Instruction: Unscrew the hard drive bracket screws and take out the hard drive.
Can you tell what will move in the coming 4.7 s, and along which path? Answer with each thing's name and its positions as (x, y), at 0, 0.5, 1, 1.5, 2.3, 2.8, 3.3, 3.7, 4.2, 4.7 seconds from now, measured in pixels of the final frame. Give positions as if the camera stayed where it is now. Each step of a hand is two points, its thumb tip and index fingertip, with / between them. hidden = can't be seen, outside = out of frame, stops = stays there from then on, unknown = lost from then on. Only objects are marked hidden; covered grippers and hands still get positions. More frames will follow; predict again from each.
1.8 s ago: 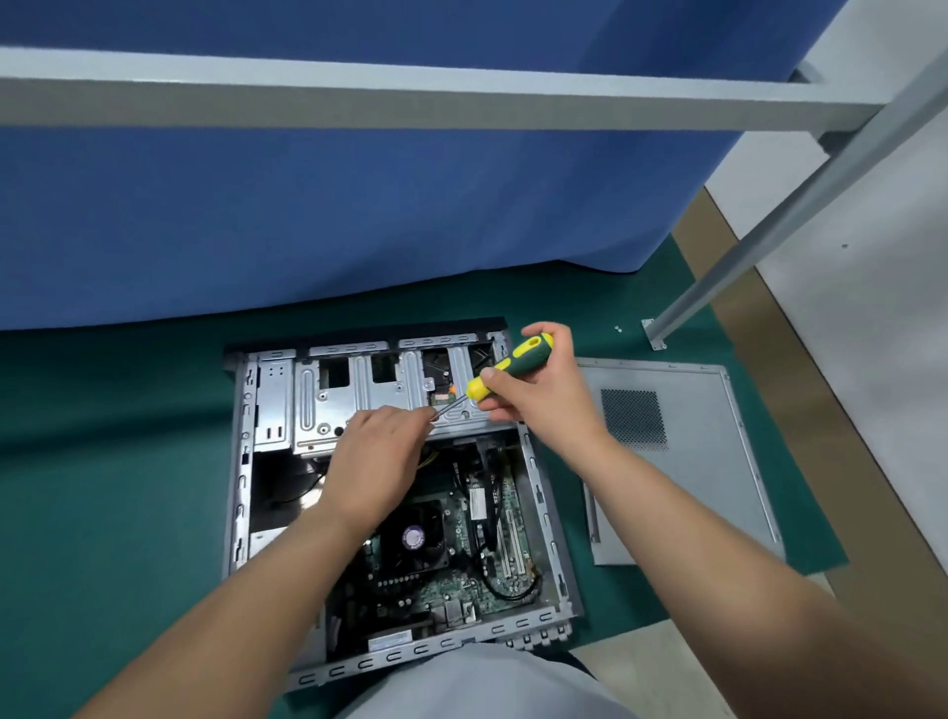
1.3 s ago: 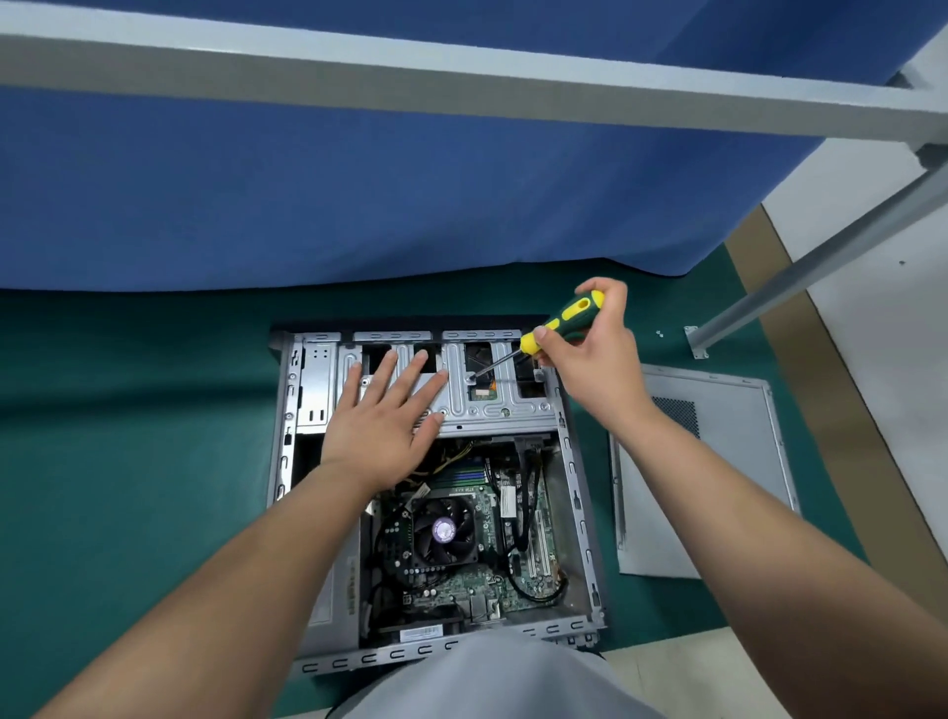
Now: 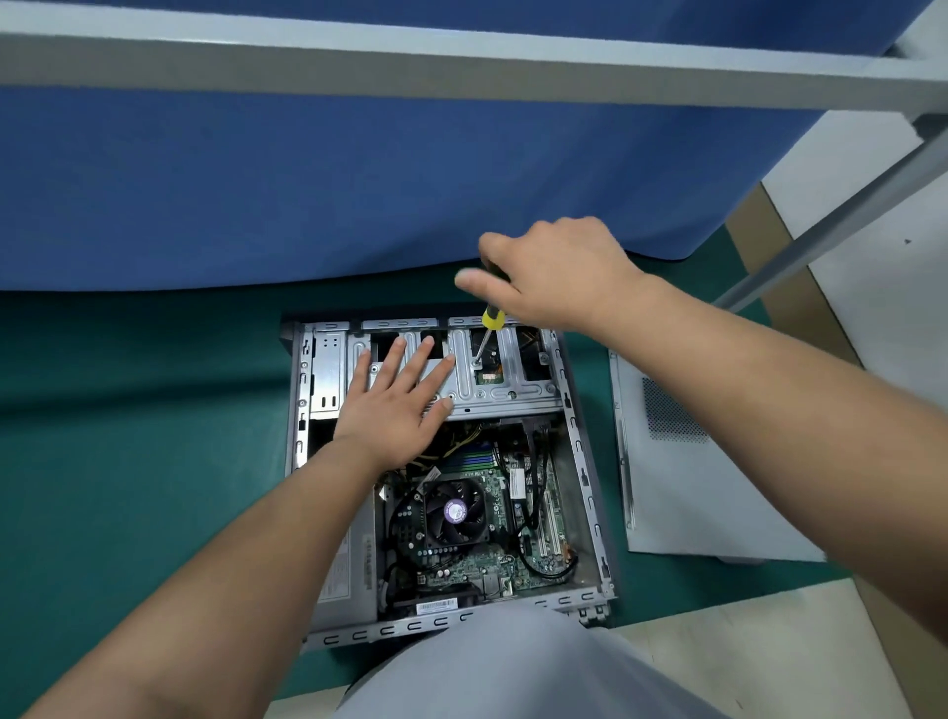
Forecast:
green and yellow screwdriver: (493, 314) (491, 320) (493, 316) (497, 317) (502, 312) (500, 312) (513, 314) (512, 312) (525, 316) (558, 320)
small silver screw: (476, 363) (479, 366) (479, 365) (480, 364) (481, 360) (479, 360) (479, 361) (480, 361) (480, 360) (495, 355)
left hand: (447, 393)/(446, 350) (416, 442)/(427, 388) (410, 438)/(426, 390) (477, 436)/(445, 367) (494, 425)/(446, 356) stops
right hand: (473, 265)/(509, 259) (487, 287)/(497, 271) (474, 281)/(503, 262) (495, 303)/(498, 272) (496, 283)/(515, 263) (509, 305)/(491, 281) (512, 289)/(514, 274) (521, 288)/(507, 268) (557, 313)/(530, 305) (590, 323)/(577, 308)

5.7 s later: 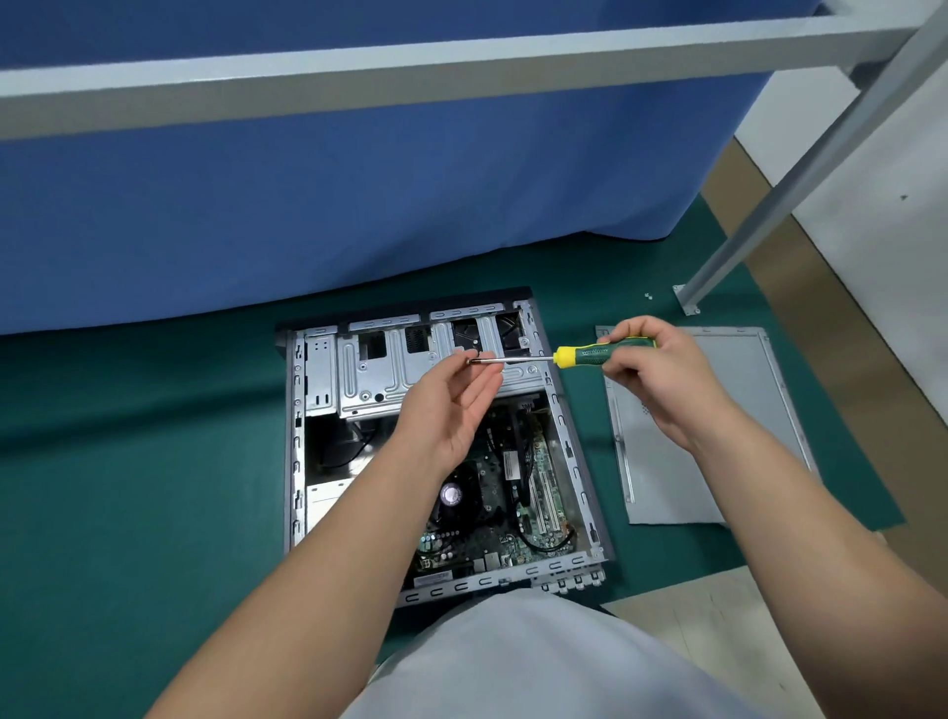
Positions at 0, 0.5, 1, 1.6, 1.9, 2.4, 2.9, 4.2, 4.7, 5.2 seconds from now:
green and yellow screwdriver: (572, 356) (639, 360) (656, 358) (655, 341) (690, 296) (656, 288) (666, 283) (596, 327) (583, 264) (577, 272)
small silver screw: (477, 360) (534, 365) (608, 370) (626, 350) (665, 306) (657, 298) (650, 290) hidden (649, 277) (649, 277)
left hand: (472, 360)/(484, 361) (528, 367)/(535, 366) (602, 371)/(593, 366) (609, 349)/(610, 337) (548, 306)/(547, 291) (537, 307)/(534, 306) (539, 306)/(536, 306) (515, 409)/(525, 374) (476, 403)/(508, 344) (476, 407)/(505, 351)
right hand: (607, 371)/(610, 345) (642, 337)/(625, 346) (620, 361)/(618, 357) (627, 348)/(630, 347) (667, 305)/(669, 308) (652, 294)/(654, 300) (654, 288)/(662, 291) (587, 327)/(626, 260) (575, 273)/(615, 206) (568, 280)/(606, 218)

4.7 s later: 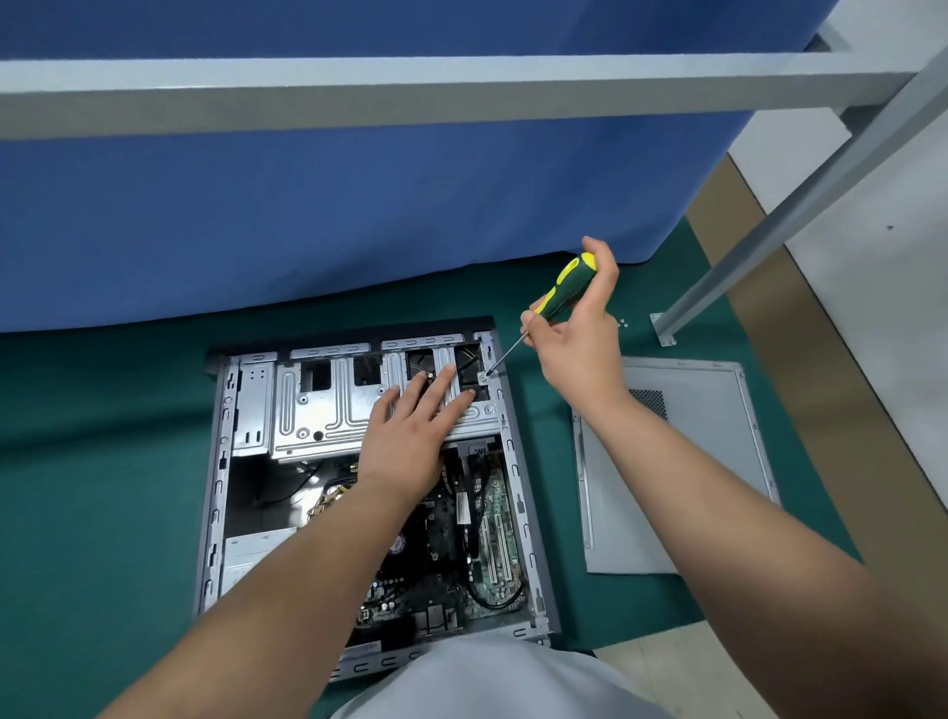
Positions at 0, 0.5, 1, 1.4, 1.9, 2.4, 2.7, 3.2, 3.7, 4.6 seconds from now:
green and yellow screwdriver: (545, 308) (540, 314) (504, 318) (494, 332) (490, 333) (483, 333) (497, 329) (504, 327) (496, 333) (490, 332)
left hand: (429, 442)/(466, 382) (429, 447)/(463, 389) (430, 445)/(463, 387) (429, 446)/(462, 389) (435, 452)/(461, 389) (447, 444)/(454, 372) stops
right hand: (537, 317)/(582, 249) (530, 322)/(573, 259) (489, 324)/(507, 273) (495, 292)/(505, 280) (470, 293)/(501, 275) (481, 320)/(479, 293) (491, 312)/(499, 289) (487, 288)/(521, 282) (493, 324)/(490, 299) (496, 332)/(483, 308)

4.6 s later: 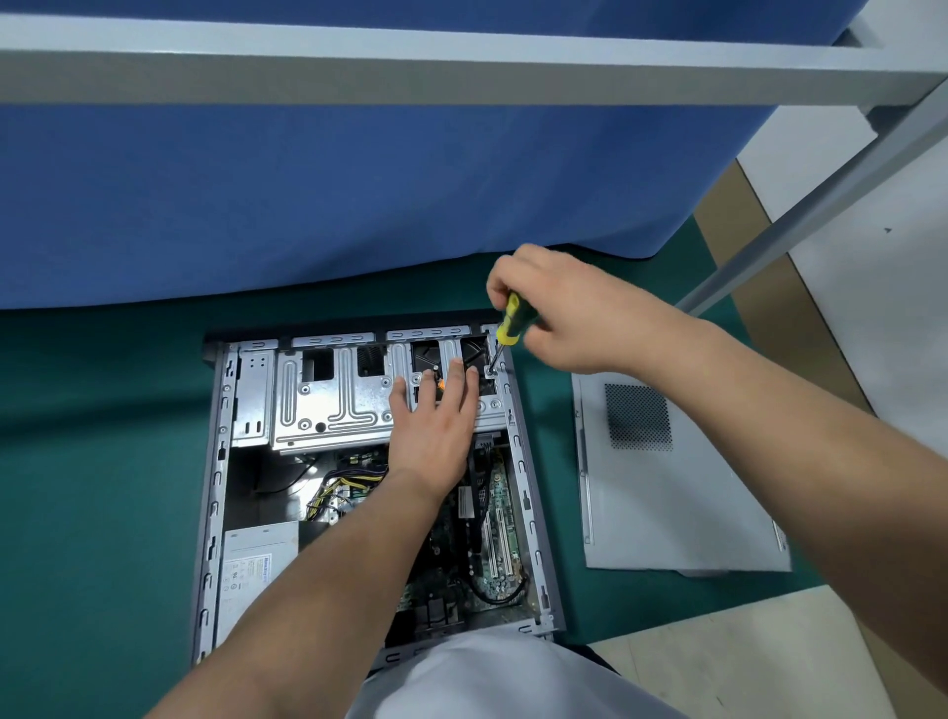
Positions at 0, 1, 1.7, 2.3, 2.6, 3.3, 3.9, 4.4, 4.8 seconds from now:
green and yellow screwdriver: (510, 326) (526, 319) (595, 296) (594, 385) (575, 366) (571, 356) (574, 426) (637, 444) (673, 428)
small silver screw: (490, 371) (490, 370) (490, 370) hidden hidden hidden (519, 367) (581, 378) (611, 373)
left hand: (449, 438)/(459, 367) (448, 438)/(459, 368) (448, 441)/(460, 367) (451, 442)/(459, 368) (450, 441)/(460, 367) (448, 440)/(461, 366) (459, 443)/(473, 364) (588, 384)/(599, 390) (618, 373)/(624, 385)
right hand: (515, 326)/(503, 301) (537, 318)/(531, 301) (588, 249)/(601, 251) (494, 367)/(495, 364) (495, 366)/(500, 365) (495, 361)/(499, 354) (527, 372)/(523, 370) (590, 383)/(592, 376) (625, 374)/(629, 368)

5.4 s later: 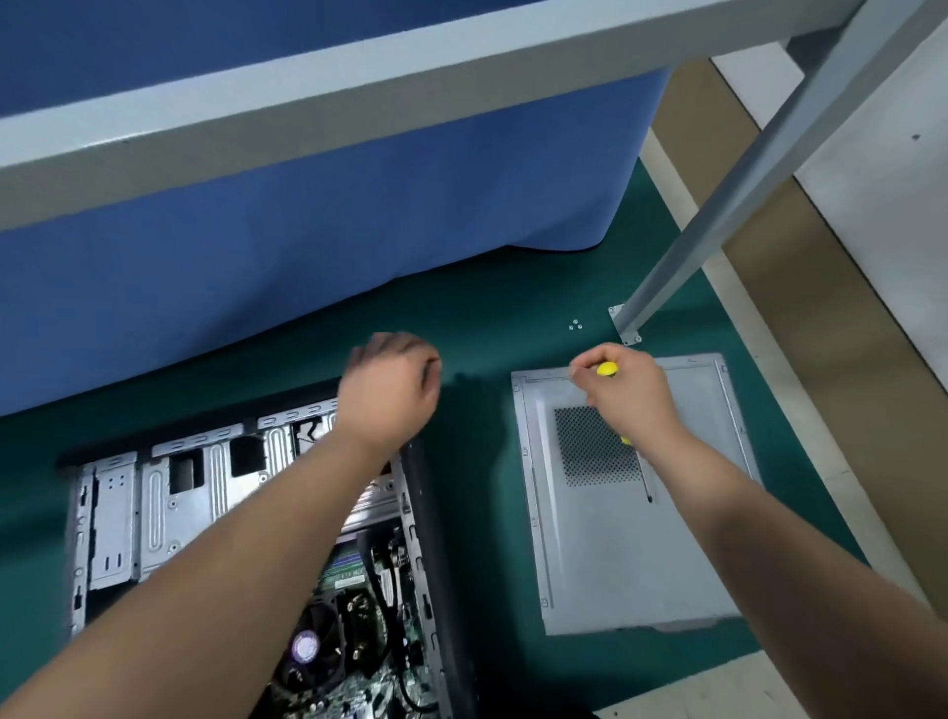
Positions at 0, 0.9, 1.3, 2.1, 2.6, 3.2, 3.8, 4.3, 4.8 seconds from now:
green and yellow screwdriver: (625, 436) (612, 354) (581, 399) (505, 495) (497, 508) stops
hard drive: (310, 436) (310, 436) (310, 436) (310, 436) (341, 471) (339, 483) (359, 530) (344, 611) (201, 632)
small silver screw: (572, 372) (574, 332) stops
left hand: (428, 365)/(428, 370) (412, 372)/(413, 377) (497, 439)/(505, 445) (328, 558)/(341, 555) (319, 561)/(322, 556) (330, 553)/(326, 547) (354, 562)/(362, 547) (339, 645)/(343, 622) (168, 714)/(162, 668)
right hand: (573, 368)/(570, 369) (580, 324)/(583, 330) (611, 362)/(611, 377) (494, 542)/(511, 536) (473, 524)/(493, 499) (378, 602)/(390, 588) (390, 627)/(394, 559) (386, 708)/(371, 625) (264, 696)/(267, 716)

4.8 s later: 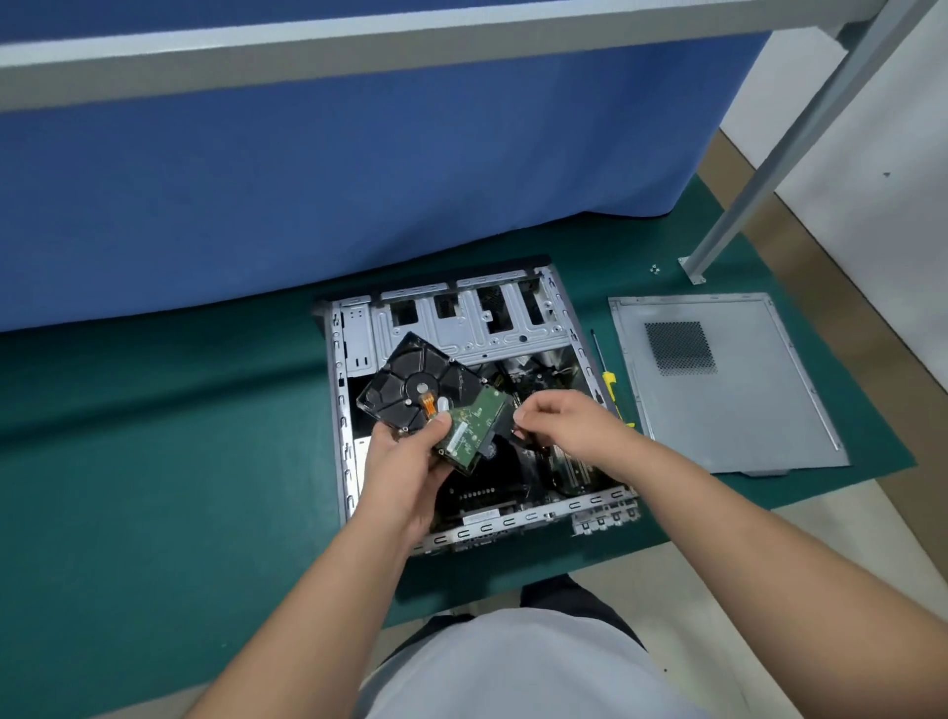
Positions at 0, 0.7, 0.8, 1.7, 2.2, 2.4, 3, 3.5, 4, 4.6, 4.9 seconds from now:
hard drive: (437, 402) (456, 335) (456, 333) (452, 328) (450, 328) (445, 327) (432, 334) (440, 332) (449, 333) (429, 335) (417, 335)
black SATA data cable: (521, 422) (520, 382) (519, 379) (517, 372) (514, 369) (511, 374) hidden hidden hidden hidden hidden
SATA power cable with black plug: (507, 430) (507, 430) (507, 430) (507, 430) (507, 430) (507, 430) (503, 322) (501, 327) (509, 322) (506, 331) (480, 394)
left hand: (449, 418)/(426, 406) (475, 363)/(449, 340) (474, 360)/(446, 338) (478, 355)/(450, 341) (473, 352)/(447, 341) (463, 349)/(437, 335) (458, 352)/(419, 337) (469, 348)/(437, 337) (474, 352)/(438, 338) (455, 352)/(427, 343) (440, 353)/(405, 335)
right hand: (512, 412)/(515, 426) (503, 376)/(501, 385) (502, 371)/(502, 380) (503, 362)/(498, 372) (502, 357)/(495, 370) (502, 364)/(497, 371) (517, 361)/(502, 378) (489, 361)/(481, 380) (493, 364)/(489, 379) (495, 370)/(494, 388) (480, 416)/(469, 418)

